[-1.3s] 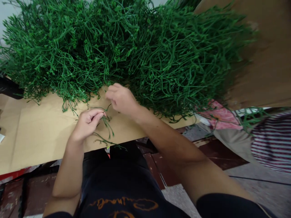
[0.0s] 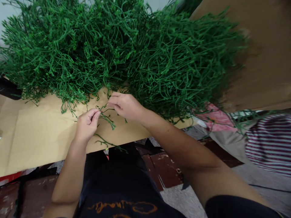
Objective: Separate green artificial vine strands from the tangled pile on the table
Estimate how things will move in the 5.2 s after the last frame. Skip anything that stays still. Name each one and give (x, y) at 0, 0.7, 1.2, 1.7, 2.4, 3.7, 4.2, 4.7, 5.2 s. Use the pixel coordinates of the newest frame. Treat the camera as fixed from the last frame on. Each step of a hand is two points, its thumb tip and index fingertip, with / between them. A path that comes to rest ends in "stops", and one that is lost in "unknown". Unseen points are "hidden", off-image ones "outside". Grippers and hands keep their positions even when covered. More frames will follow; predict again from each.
long green artificial vine sprig: (103, 124) (95, 122) (98, 127) (95, 129) (82, 122) (88, 140) (88, 138) stops
left hand: (100, 113)/(101, 113) (93, 110)/(95, 112) (99, 109)/(97, 112) (94, 109)/(93, 115) (70, 103)/(73, 111) (77, 106)/(81, 111) (82, 108)/(84, 111) (85, 108)/(84, 112) (86, 108)/(84, 111)
right hand: (108, 104)/(110, 108) outside/(198, 9) (96, 110)/(102, 106) (96, 115)/(104, 120) (96, 135)/(102, 142) unknown

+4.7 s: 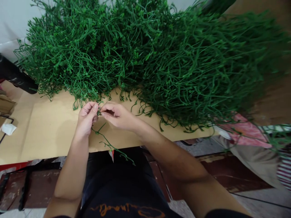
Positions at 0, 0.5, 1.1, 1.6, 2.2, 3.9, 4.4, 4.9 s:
long green artificial vine sprig: (100, 134) (100, 134) (95, 128) (101, 130) (99, 129) hidden hidden hidden
left hand: (100, 105)/(98, 109) (100, 105)/(97, 109) (87, 99)/(85, 107) (91, 100)/(89, 104) (93, 102)/(91, 106) (58, 165)/(59, 163) (50, 147)/(53, 145) (85, 102)/(84, 104)
right hand: (101, 114)/(102, 117) (99, 115)/(102, 119) (100, 135)/(104, 141) (92, 117)/(95, 120) (100, 107)/(106, 111) (140, 202)/(121, 187) unknown

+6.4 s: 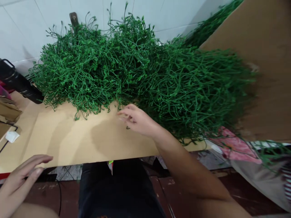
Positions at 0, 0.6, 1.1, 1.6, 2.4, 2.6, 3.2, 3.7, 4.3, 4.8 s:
small tangle of green vine strands: hidden (108, 116) (101, 126) (104, 133) (117, 136) (112, 141) (94, 143) (108, 138) (108, 136) (103, 132)
left hand: (40, 167)/(49, 158) (94, 143)/(99, 138) (95, 129)/(95, 126) (96, 134)/(97, 132) (108, 144)/(111, 138) (107, 149)/(111, 142) (86, 136)/(87, 128) (107, 136)/(109, 124) (107, 132)/(111, 128) (103, 126)/(105, 127)
right hand: (120, 119)/(116, 116) (109, 130)/(105, 119) (106, 151)/(100, 140) (118, 146)/(115, 143) (102, 170)/(102, 170) (105, 163)/(108, 167) (105, 149)/(106, 152) (113, 130)/(115, 131) (115, 130)/(121, 138) (116, 134)/(118, 128)

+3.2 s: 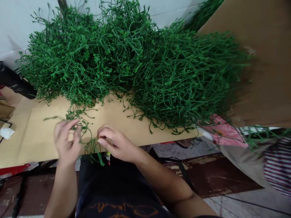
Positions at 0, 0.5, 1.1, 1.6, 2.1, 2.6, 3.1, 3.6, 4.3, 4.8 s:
small tangle of green vine strands: (87, 136) (102, 131) (102, 128) (99, 126) (99, 126) (95, 122) (97, 125) (96, 127) (99, 127) (96, 124)
green artificial vine strand: hidden hidden hidden hidden (108, 116) (113, 163) (102, 120) (103, 122) (109, 116) (110, 139)
left hand: (79, 129)/(80, 122) (101, 128)/(102, 116) (102, 125)/(106, 121) (98, 119)/(100, 120) (100, 120)/(101, 120) (93, 116)/(95, 121) (96, 118)/(97, 123) (96, 118)/(98, 124) (98, 117)/(100, 122) (95, 114)/(97, 120)
right hand: (99, 141)/(100, 144) (107, 122)/(109, 124) (109, 123)/(115, 130) (109, 126)/(112, 120) (106, 115)/(109, 120) (113, 158)/(118, 166) (97, 121)/(98, 118) (102, 125)/(107, 130) (108, 109)/(113, 113) (105, 127)/(110, 133)

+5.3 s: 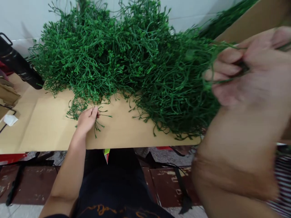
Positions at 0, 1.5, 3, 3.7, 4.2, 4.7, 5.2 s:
small tangle of green vine strands: (97, 120) (104, 127) (104, 130) (101, 126) (104, 134) (97, 128) (99, 120)
green artificial vine strand: hidden (115, 113) (114, 114) (127, 109) (151, 104) hidden hidden
left hand: (96, 106)/(98, 115) (109, 109)/(111, 113) (109, 104)/(108, 113) (96, 98)/(98, 107) (113, 118)/(112, 114) (94, 136)/(94, 126) (98, 122)/(96, 117)
right hand: (221, 47)/(193, 73) (117, 112)/(119, 120) (114, 115)/(122, 128) (122, 124)/(128, 132) (146, 99)/(147, 105) (128, 115)/(126, 108) (103, 126)/(108, 116)

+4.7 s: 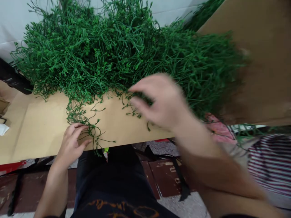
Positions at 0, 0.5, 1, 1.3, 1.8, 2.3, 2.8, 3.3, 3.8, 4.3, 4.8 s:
small tangle of green vine strands: (92, 129) (93, 121) (95, 118) (99, 114) (101, 112) (100, 113) (101, 112) (99, 112) (91, 110) (91, 108) (86, 106)
green artificial vine strand: hidden hidden hidden hidden (108, 116) (108, 118) (106, 118) (105, 120) (100, 141) (106, 116) (109, 113)
left hand: (90, 138)/(89, 128) (93, 123)/(90, 118) (97, 122)/(94, 114) (103, 118)/(99, 108) (104, 113)/(103, 117) (102, 113)/(102, 115) (102, 114)/(103, 113) (100, 110)/(102, 114) (92, 107)/(93, 111) (96, 109)/(93, 102) (90, 113)/(86, 100)
right hand: (120, 113)/(118, 107) (98, 127)/(102, 116) (104, 119)/(105, 118) (109, 113)/(108, 119) (111, 112)/(111, 117) (108, 116)/(109, 119) (106, 116)/(108, 120) (106, 119)/(110, 126) (107, 142)/(110, 149) (109, 117)/(108, 120) (113, 114)/(111, 116)

